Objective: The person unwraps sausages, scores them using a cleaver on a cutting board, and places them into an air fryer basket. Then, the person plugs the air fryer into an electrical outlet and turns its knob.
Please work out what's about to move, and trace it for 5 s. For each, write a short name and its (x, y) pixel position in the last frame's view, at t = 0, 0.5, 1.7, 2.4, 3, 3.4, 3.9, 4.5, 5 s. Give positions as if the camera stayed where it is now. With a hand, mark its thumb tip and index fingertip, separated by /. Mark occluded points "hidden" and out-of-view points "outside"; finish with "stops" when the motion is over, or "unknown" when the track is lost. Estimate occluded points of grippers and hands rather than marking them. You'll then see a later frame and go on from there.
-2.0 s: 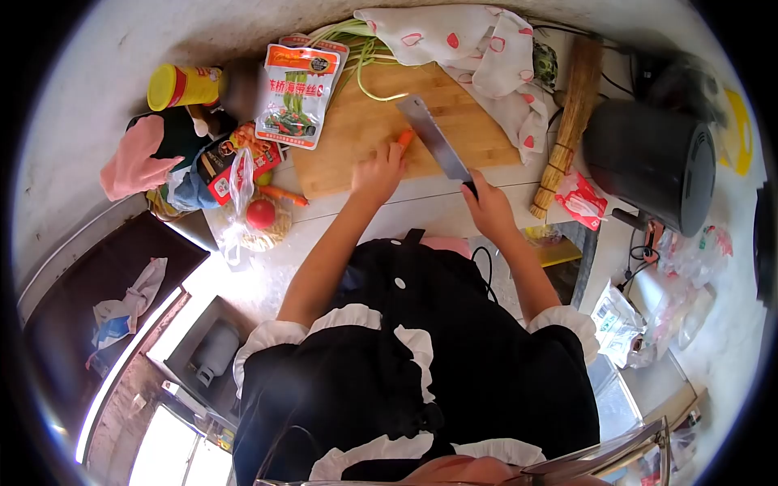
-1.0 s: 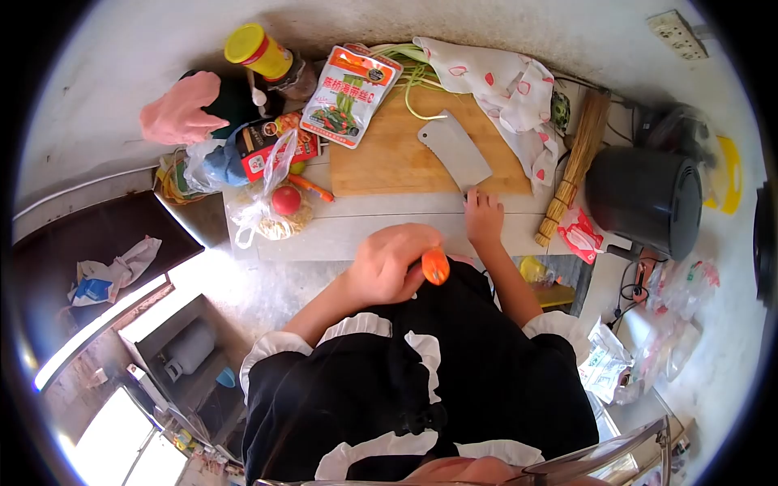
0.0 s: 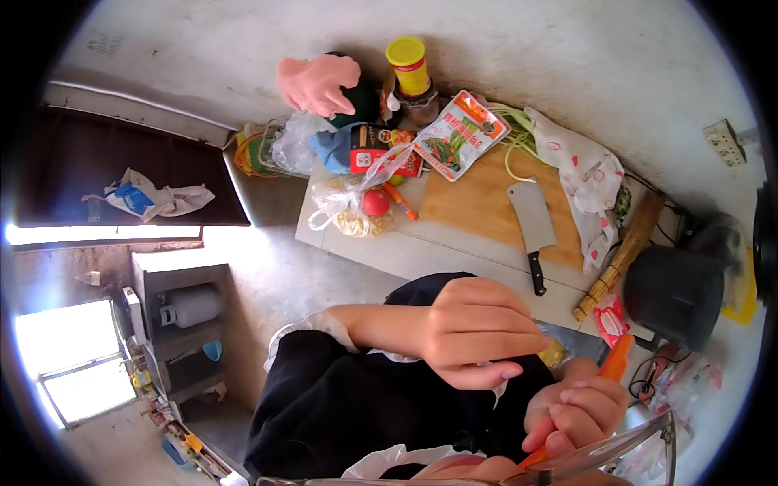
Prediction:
sausage: (581, 403) (584, 403) (558, 353) (544, 274) (528, 266) (565, 241) (604, 224) (576, 237) (546, 237)
orange sausage wrapper: (610, 367) (613, 365) (558, 353) (544, 274) (528, 266) (569, 242) (604, 229) (576, 237) (546, 237)
left hand: (516, 366)/(536, 340) (519, 347)/(533, 332) (512, 323)/(527, 286) (532, 241)/(541, 235) (527, 234)/(536, 231) (516, 278)/(524, 277) (478, 295)/(486, 293) (521, 247)/(524, 237) (542, 204)/(544, 200)
right hand: (515, 449)/(548, 435) (522, 452)/(560, 430) (532, 375)/(547, 333) (567, 248)/(535, 230) (555, 234)/(528, 224) (603, 215)/(582, 198) (647, 207)/(634, 186) (602, 213)/(577, 194) (554, 221)/(548, 199)

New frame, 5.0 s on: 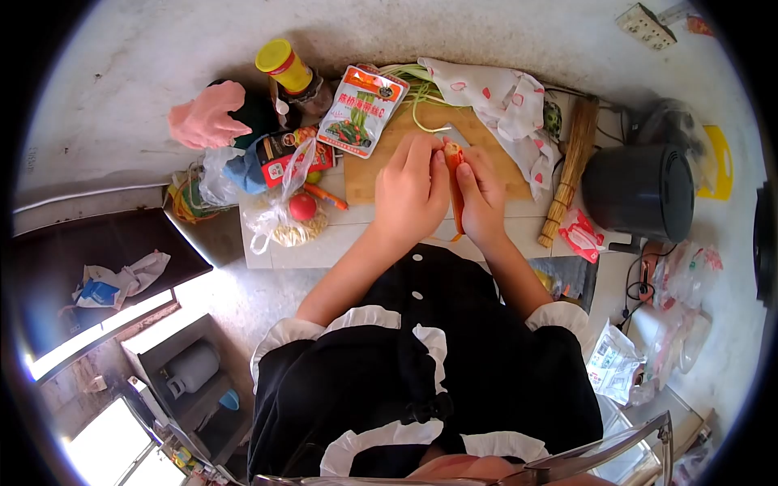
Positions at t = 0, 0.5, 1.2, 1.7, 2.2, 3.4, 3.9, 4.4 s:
sausage: (456, 185) (466, 194) (447, 177) (463, 177) (465, 151) (436, 151) (453, 162) (435, 161)
orange sausage wrapper: (456, 185) (469, 208) (457, 195) (470, 193) (465, 171) (444, 169) (456, 188) (431, 187)
left hand: (437, 153)/(439, 148) (436, 161)/(441, 168) (416, 152)/(419, 162) (451, 170)/(453, 180) (451, 175)/(450, 154) (429, 182)/(424, 182) (445, 231)/(441, 230) (432, 203)/(423, 197)
right hand: (459, 165)/(446, 144) (470, 159)/(458, 157) (453, 218)/(452, 207) (468, 214)/(460, 202) (458, 203)/(448, 183) (449, 194)/(450, 200) (458, 175)/(460, 184) (439, 169)/(430, 173)

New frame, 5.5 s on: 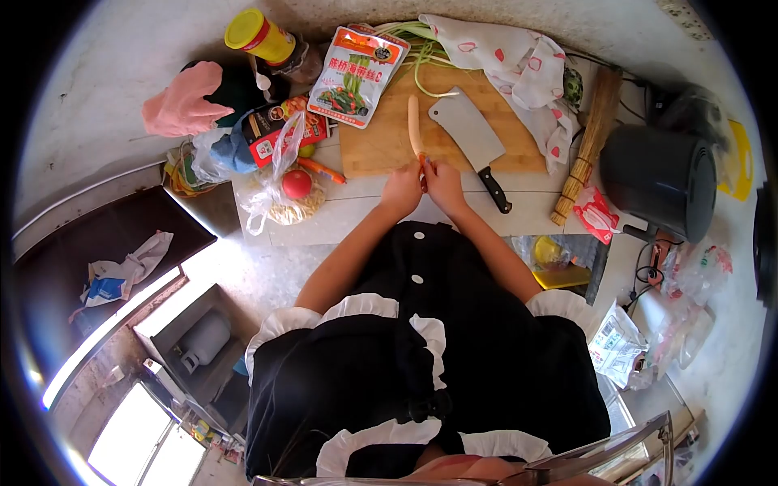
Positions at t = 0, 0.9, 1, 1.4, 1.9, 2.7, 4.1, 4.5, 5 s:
cleaver with black handle: (470, 136) (470, 136) (470, 136) (470, 136) (470, 136) (477, 142) (424, 127) stops
sausage: (415, 134) (411, 127) (413, 126) (413, 121) (417, 119) (417, 117) (417, 127) stops
orange sausage wrapper: (422, 165) (422, 165) (423, 166) (424, 164) (394, 177) (330, 177) stops
left hand: (418, 172)/(417, 173) (418, 182)/(420, 181) (419, 182)/(420, 180) (420, 181)/(422, 179) (383, 185)/(387, 177) (422, 119)/(405, 113) (426, 152)/(418, 139) stops
right hand: (425, 161)/(423, 177) (421, 163)/(421, 170) (421, 162)/(418, 169) (424, 157)/(421, 163) (432, 156)/(432, 158) (489, 194)/(503, 187) (454, 179)/(468, 172) stops

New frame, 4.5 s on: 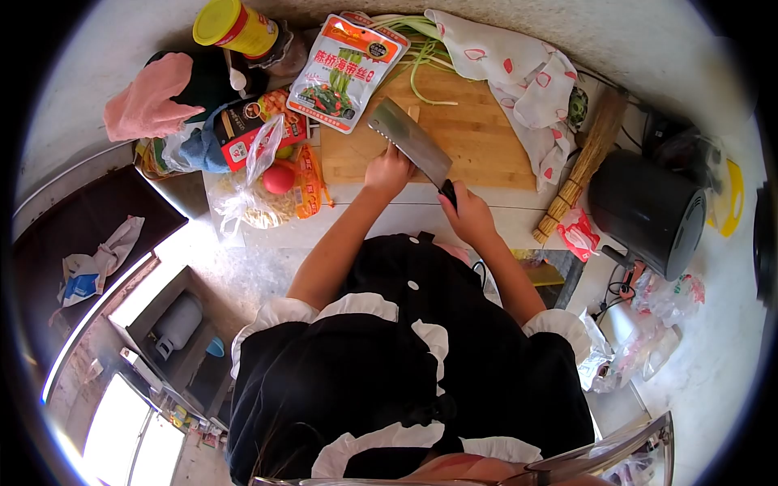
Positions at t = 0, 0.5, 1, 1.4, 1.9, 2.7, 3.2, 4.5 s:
left hand: (412, 164)/(405, 148) (412, 161)/(404, 148) (411, 161)/(402, 147) (412, 169)/(407, 154) (412, 167)/(407, 155) (410, 166)/(405, 153) (411, 173)/(401, 154) (406, 176)/(404, 165)

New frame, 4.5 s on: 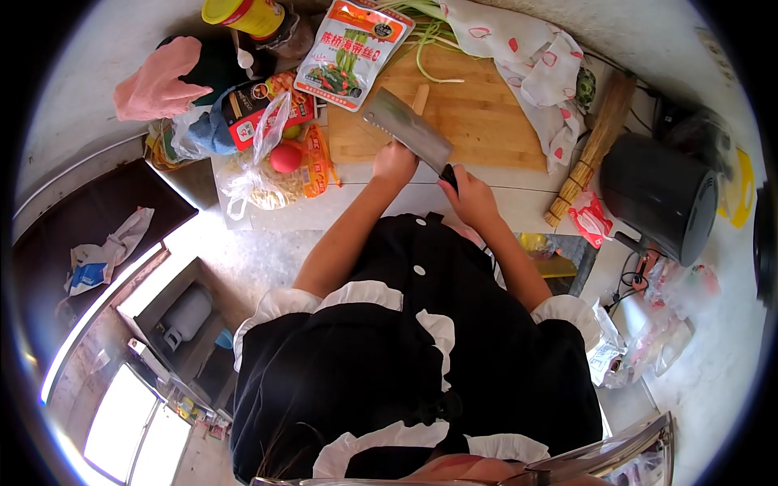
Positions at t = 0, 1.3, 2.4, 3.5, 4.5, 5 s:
cleaver with black handle: (415, 135) (410, 147) (409, 141) (406, 151) (406, 148) (404, 156)
left hand: (414, 155)/(411, 144) (415, 160)/(412, 150) (414, 161)/(413, 152) (413, 170)/(412, 161) (411, 169)/(407, 160) (407, 172)/(407, 162)
right hand: (440, 183)/(456, 176) (435, 196)/(451, 189) (437, 189)/(453, 179) (431, 202)/(448, 193) (432, 197)/(448, 188) (429, 205)/(446, 194)

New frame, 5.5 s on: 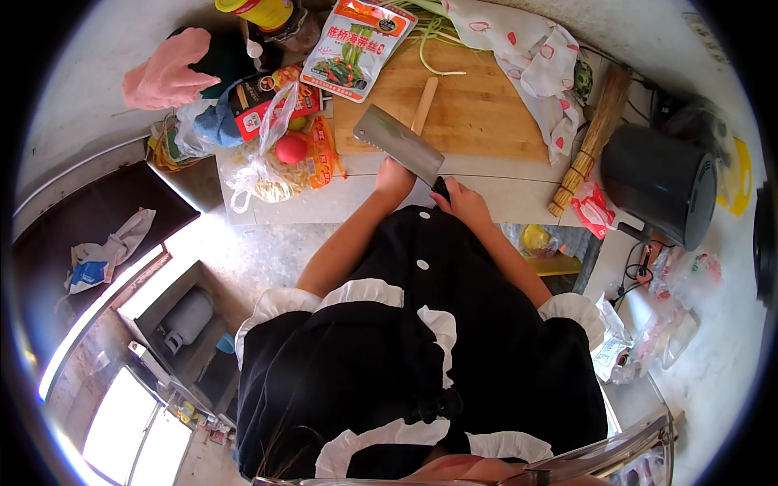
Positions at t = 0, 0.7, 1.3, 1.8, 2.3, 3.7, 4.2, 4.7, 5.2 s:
cleaver with black handle: (406, 148) (407, 145) (407, 141) (405, 149) (404, 153) (490, 134) (480, 131) (471, 125) (435, 108)
sausage: (422, 114) (422, 114) (422, 114) (423, 113) (422, 113) (428, 105) (431, 107) (422, 104) (426, 96)
right hand: (431, 196)/(447, 185) (434, 193)/(451, 182) (435, 188)/(451, 179) (433, 197)/(448, 185) (431, 200)/(448, 189) (497, 194)/(501, 193) (491, 187)/(495, 186) (484, 180)/(489, 182) (460, 156)/(473, 150)

